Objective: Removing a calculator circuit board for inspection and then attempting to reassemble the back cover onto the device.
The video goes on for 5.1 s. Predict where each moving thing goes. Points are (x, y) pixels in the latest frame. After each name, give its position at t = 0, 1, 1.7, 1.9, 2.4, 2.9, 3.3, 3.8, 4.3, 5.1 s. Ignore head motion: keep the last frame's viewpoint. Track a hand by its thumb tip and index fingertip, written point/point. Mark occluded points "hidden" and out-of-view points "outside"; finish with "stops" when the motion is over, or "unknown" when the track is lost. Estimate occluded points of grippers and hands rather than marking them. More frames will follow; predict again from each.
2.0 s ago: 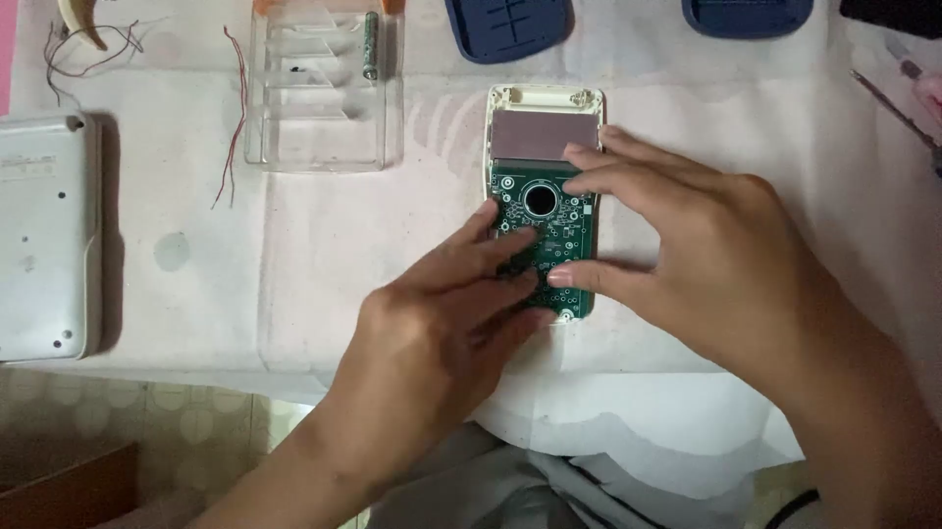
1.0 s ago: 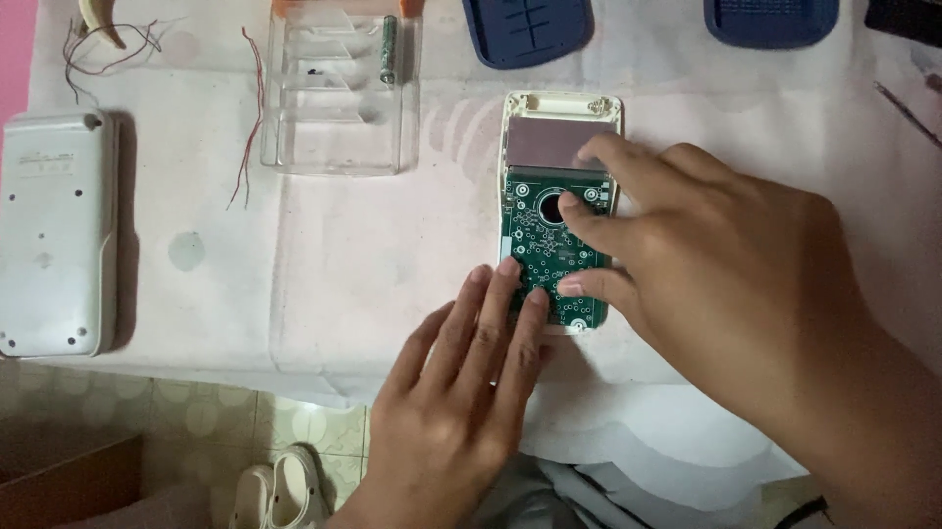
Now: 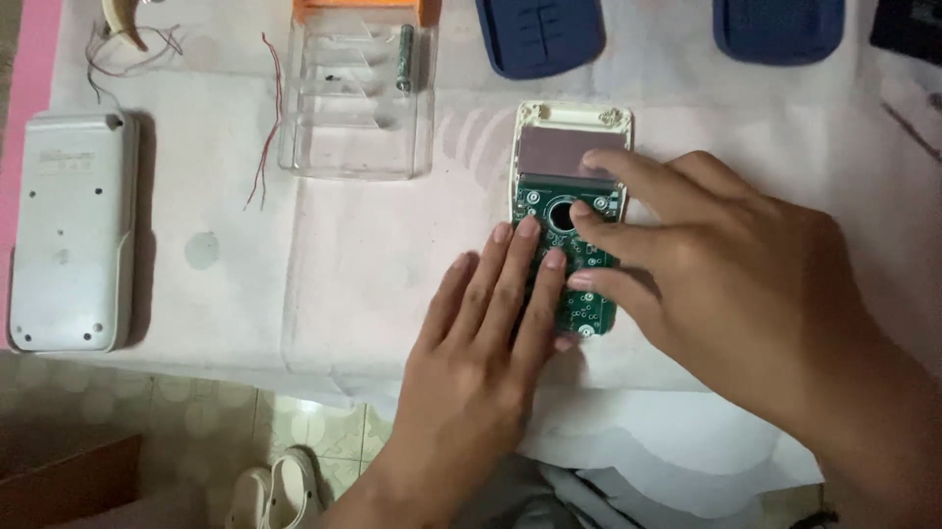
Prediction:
green circuit board with attached LCD: (565, 251) (565, 251) (565, 251) (565, 251) (565, 251) (562, 249) (563, 249) (600, 216) (601, 209) (584, 215)
left hand: (572, 331)/(559, 250) (507, 334)/(536, 294) (523, 306)/(514, 302) (530, 308)/(511, 312) (544, 324)/(511, 309) (560, 310)/(579, 274) (577, 327)/(590, 288) (604, 251)/(611, 224) (600, 226)/(578, 229) (597, 261)/(584, 233)
right hand: (588, 276)/(587, 225) (557, 245)/(579, 177) (544, 252)/(571, 172) (539, 250)/(568, 173) (610, 196)/(594, 156) (640, 188)/(615, 150) (632, 191)/(612, 162) (644, 185)/(616, 160) (650, 186)/(616, 157) (564, 250)/(602, 154)

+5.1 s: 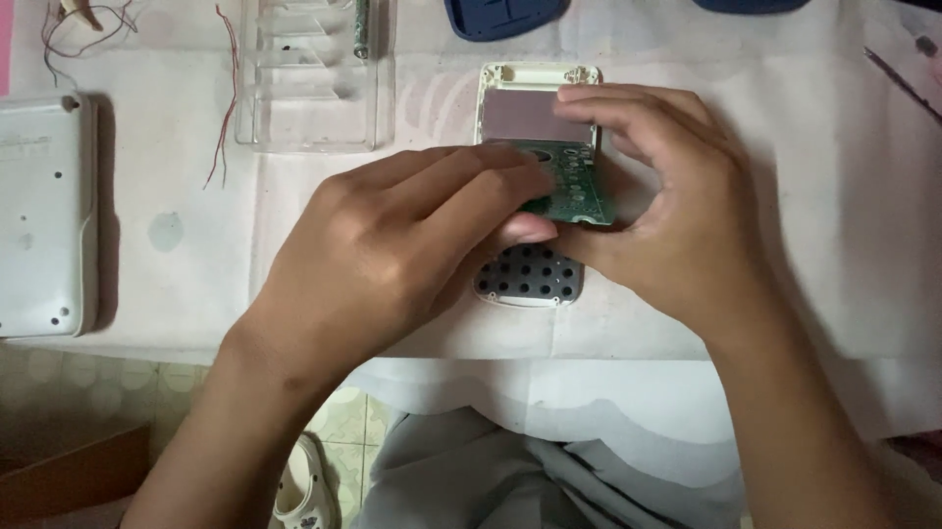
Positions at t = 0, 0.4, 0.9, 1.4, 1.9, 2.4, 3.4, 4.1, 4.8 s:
green circuit board with attached LCD: (551, 178) (546, 170) (544, 142) (545, 122) (552, 119) (553, 119) (552, 58) (633, 16) (667, 363)
left hand: (546, 218)/(533, 188) (554, 215)/(444, 191) (557, 326)/(547, 249) (526, 309)/(491, 254) (529, 304)/(497, 247) (542, 310)/(516, 214) (540, 304)/(513, 207) (543, 308)/(512, 209) (539, 311)/(497, 185)
right hand: (529, 215)/(561, 109) (569, 177)/(543, 138) (569, 147)/(547, 125) (586, 141)/(589, 159) (594, 132)/(572, 104) (596, 136)/(581, 113) (605, 89)/(601, 89) outside (632, 278)/(596, 234)

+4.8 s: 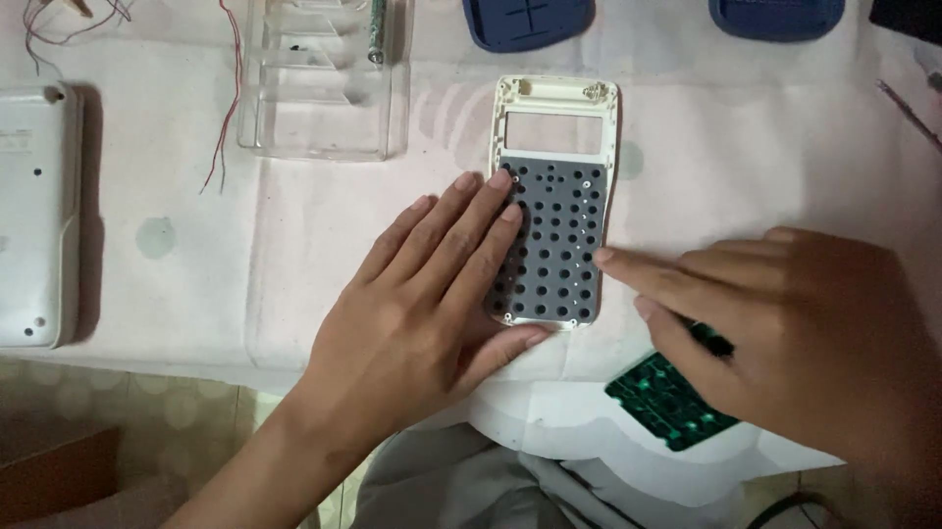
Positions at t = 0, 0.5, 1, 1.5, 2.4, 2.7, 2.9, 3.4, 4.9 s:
green circuit board with attached LCD: (680, 391) (649, 381) (648, 358) (642, 364) (642, 369) (641, 367) (639, 368) (639, 369) (625, 369)
left hand: (556, 336)/(519, 207) (549, 330)/(543, 229) (553, 305)/(527, 197) (553, 313)/(529, 175) (530, 320)/(539, 187) (514, 320)/(510, 210) (518, 297)/(503, 210) (518, 284)/(498, 208) (518, 286)/(506, 229)
right hand: (648, 304)/(613, 258) (626, 287)/(583, 267) (651, 249)/(606, 210) (642, 248)/(591, 213) (647, 250)/(560, 229) (640, 248)/(564, 224) (647, 253)/(563, 225) (649, 254)/(562, 228) (586, 293)/(551, 231)

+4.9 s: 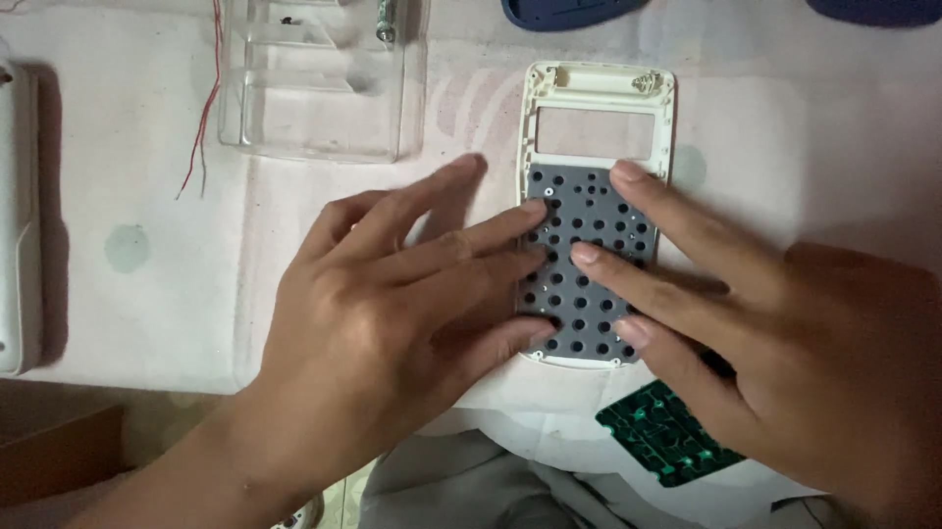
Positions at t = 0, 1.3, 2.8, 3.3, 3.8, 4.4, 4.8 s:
green circuit board with attached LCD: (674, 426) (696, 425) hidden hidden outside (797, 315) (907, 222)
white calculator shell with gray keypad membrane: (590, 213) (590, 213) (590, 213) (590, 213) (590, 213) (599, 222) (612, 220)
left hand: (550, 325)/(537, 256) (575, 339)/(544, 257) (708, 438)/(667, 222) (711, 432)/(679, 229) (681, 433)/(610, 209) (668, 380)/(499, 244) (653, 397)/(470, 287)
right hand: (628, 328)/(587, 251) (618, 338)/(629, 203) unknown

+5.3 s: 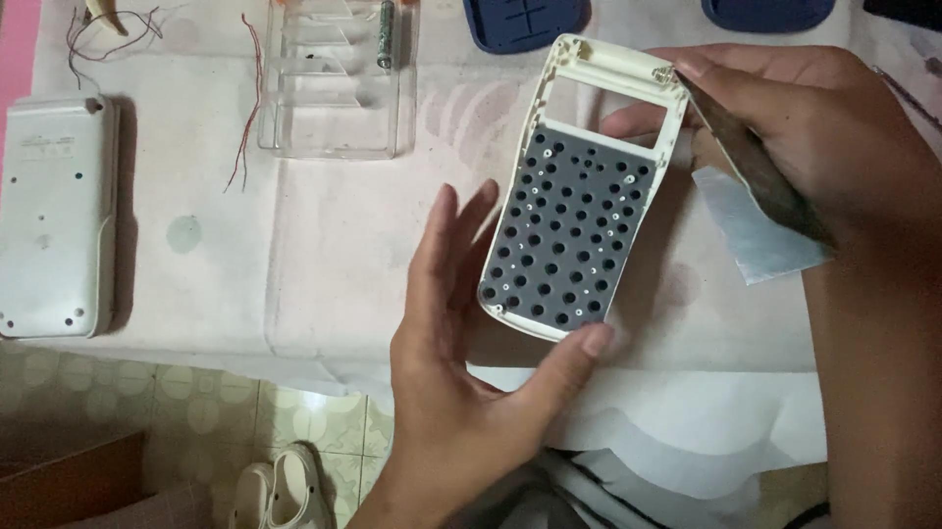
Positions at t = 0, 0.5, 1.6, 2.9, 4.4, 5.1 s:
green circuit board with attached LCD: (757, 173) (746, 195) (756, 203) (763, 220) stops
white calculator shell with gray keypad membrane: (581, 188) (570, 203) (580, 210) (602, 228) (604, 226) (598, 219)
left hand: (600, 339)/(448, 188) (585, 284)/(503, 181) (611, 278)/(525, 172) (549, 255)/(558, 211) (556, 288)/(560, 222) (533, 263)/(552, 204)
right hand: (679, 66)/(637, 63) (673, 93)/(639, 77) (686, 95)/(644, 90) (700, 107)/(646, 97) (696, 99)/(646, 99) (699, 95)/(642, 95)

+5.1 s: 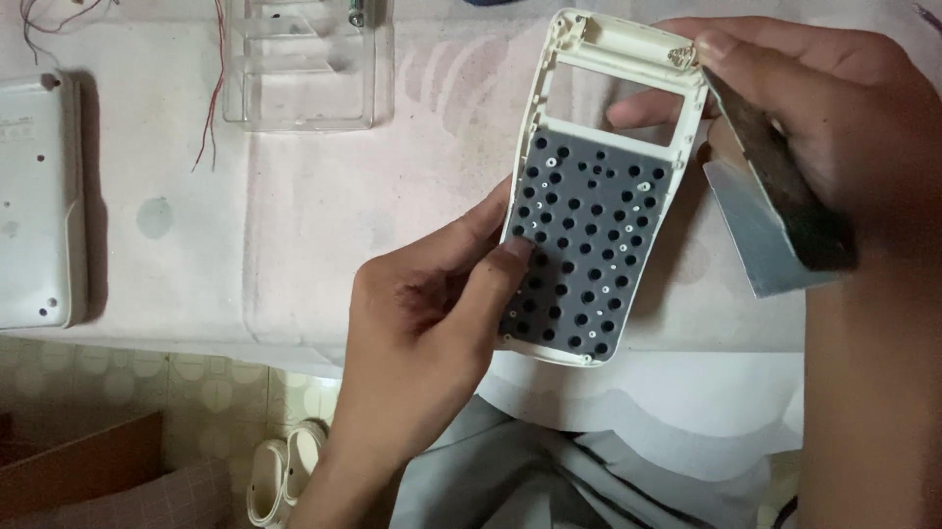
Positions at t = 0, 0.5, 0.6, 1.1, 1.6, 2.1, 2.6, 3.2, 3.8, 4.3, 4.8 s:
green circuit board with attached LCD: (777, 181) (760, 187) (755, 190) (757, 183) (776, 179) (776, 176) (766, 170) (753, 180) (757, 180) (766, 170) (772, 168)
white calculator shell with gray keypad membrane: (593, 191) (588, 194) (587, 194) (584, 186) (596, 198) (599, 193) (594, 193) (597, 210) (596, 207) (599, 196) (593, 188)
left hand: (514, 242)/(537, 175) (531, 256)/(508, 163) (532, 257)/(473, 136) (512, 247)/(472, 150) (536, 276)/(463, 169) (554, 365)/(475, 270) (540, 346)/(527, 308) (558, 358)/(516, 370) (554, 357)/(514, 339) (539, 339)/(526, 314) (514, 312)/(505, 317)
right hand: (706, 42)/(641, 47) (692, 51)/(633, 47) (692, 54)/(632, 40) (692, 46)/(630, 43) (706, 48)/(637, 46) (706, 44)/(649, 42) (695, 43)/(641, 47) (688, 57)/(631, 60) (692, 55)/(636, 52) (701, 44)/(642, 49) (705, 40)/(645, 42)

